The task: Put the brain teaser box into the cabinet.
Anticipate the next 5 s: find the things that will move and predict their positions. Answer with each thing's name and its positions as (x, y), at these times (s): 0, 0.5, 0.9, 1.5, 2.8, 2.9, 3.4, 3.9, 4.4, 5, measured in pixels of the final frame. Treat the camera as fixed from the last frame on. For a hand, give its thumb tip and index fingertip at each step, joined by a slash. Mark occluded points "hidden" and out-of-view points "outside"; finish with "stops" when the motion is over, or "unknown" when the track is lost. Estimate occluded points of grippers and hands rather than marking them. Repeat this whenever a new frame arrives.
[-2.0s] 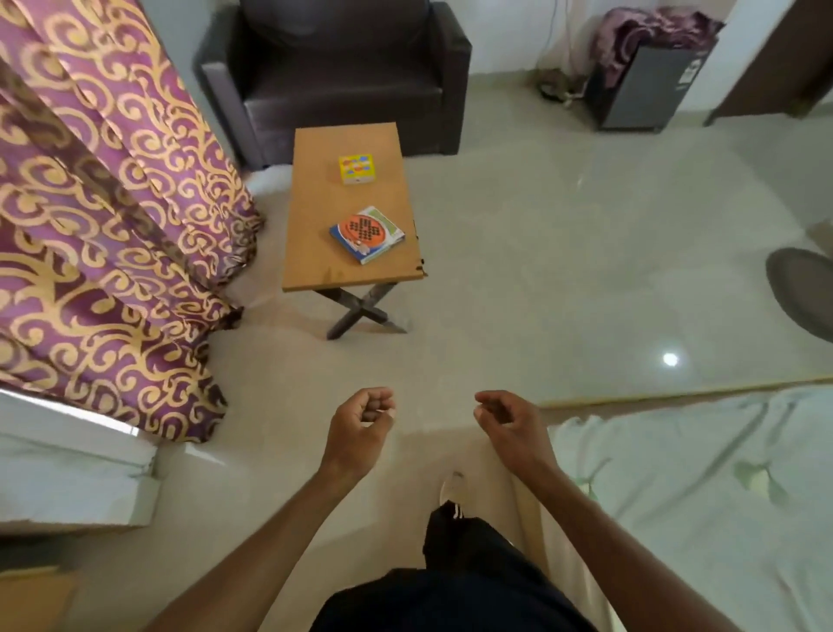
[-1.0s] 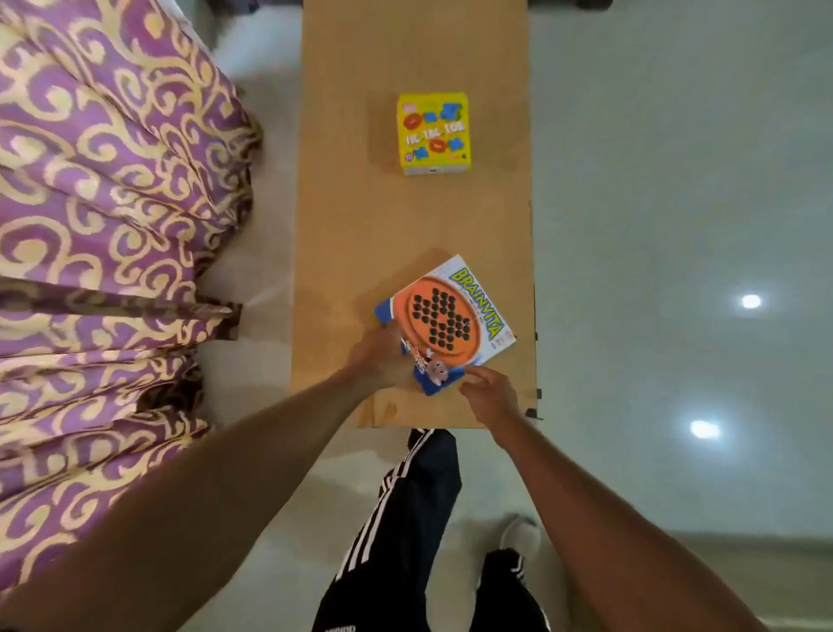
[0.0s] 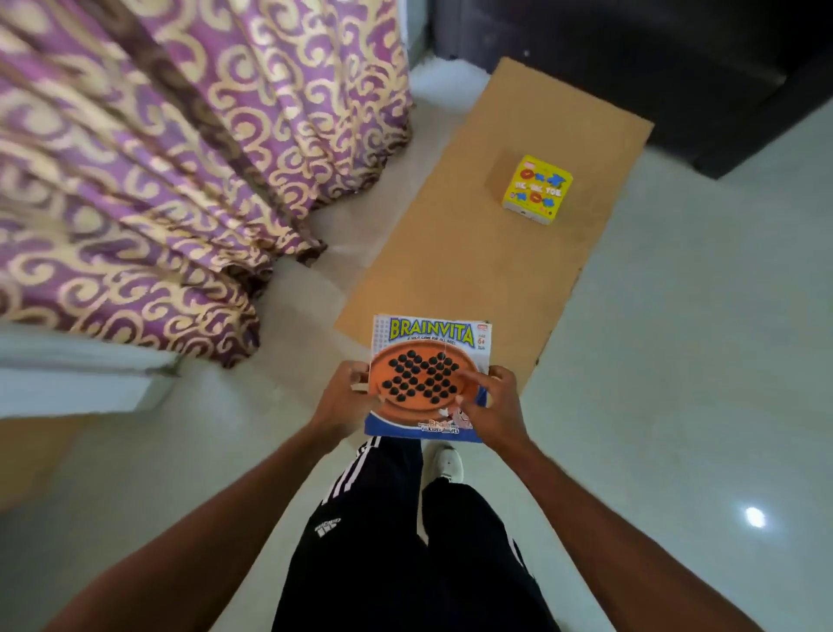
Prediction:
Brainvita brain teaser box: (427, 377) (200, 615) outside outside hidden hidden hidden hidden hidden hidden
left hand: (386, 403)/(374, 378) outside outside outside unknown
right hand: (456, 401)/(456, 374) (254, 595)/(230, 563) outside outside outside outside unknown

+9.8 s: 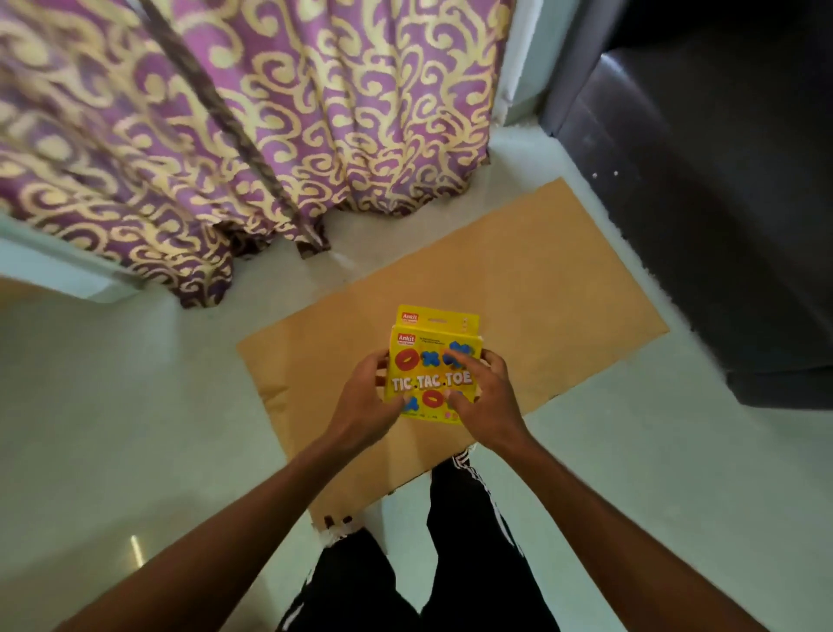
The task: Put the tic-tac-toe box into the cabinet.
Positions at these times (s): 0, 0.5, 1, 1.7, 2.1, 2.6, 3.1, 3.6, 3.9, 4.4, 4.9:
yellow tic-tac-toe box: (433, 367) (61, 606) outside outside outside outside outside outside outside outside outside
left hand: (409, 396)/(394, 355) outside outside outside outside outside outside outside outside outside outside
right hand: (448, 394)/(448, 354) (94, 626)/(55, 599) outside outside outside outside outside outside outside outside outside

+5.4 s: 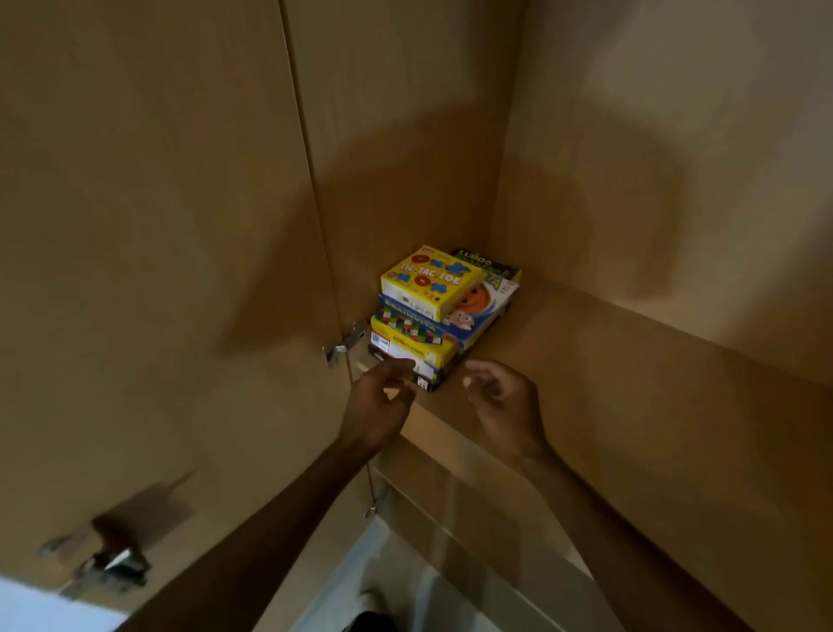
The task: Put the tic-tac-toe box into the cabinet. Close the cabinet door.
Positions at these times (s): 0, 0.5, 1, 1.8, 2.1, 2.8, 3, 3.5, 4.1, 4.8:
left hand: (409, 385)/(413, 369) (399, 602)/(412, 571) outside unknown
right hand: (468, 381)/(463, 366) (482, 614)/(482, 595) outside unknown

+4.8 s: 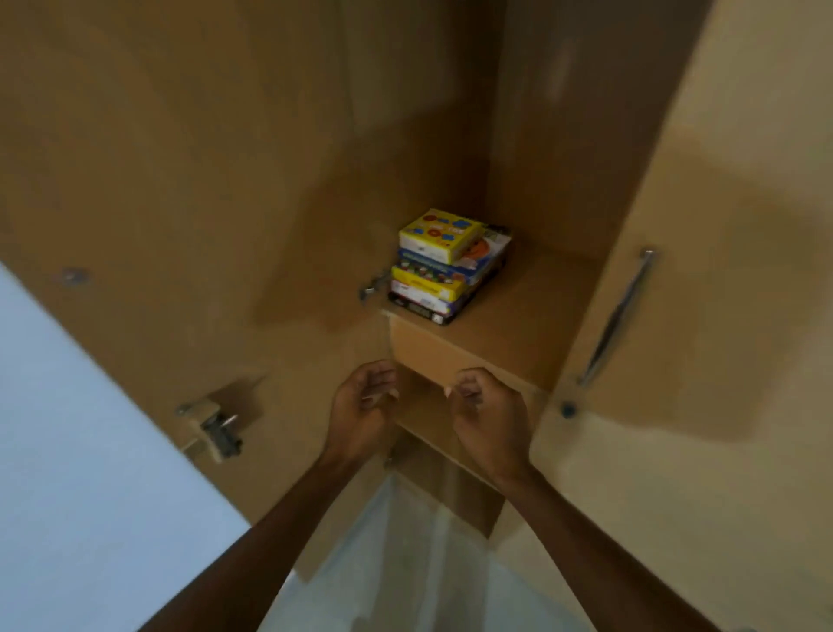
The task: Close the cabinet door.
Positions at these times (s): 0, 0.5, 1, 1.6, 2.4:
wooden cabinet door with latch and poster: (208, 235) (208, 235) (257, 227) (409, 222) (463, 187)
left hand: (387, 400)/(393, 370) (93, 405)/(80, 378) (133, 393)/(153, 392) (391, 371)/(402, 373) (552, 295)/(557, 300)
right hand: (450, 387)/(454, 382) (189, 396)/(204, 378) (193, 422)/(217, 406) (414, 417)/(455, 400) (575, 319)/(700, 286)

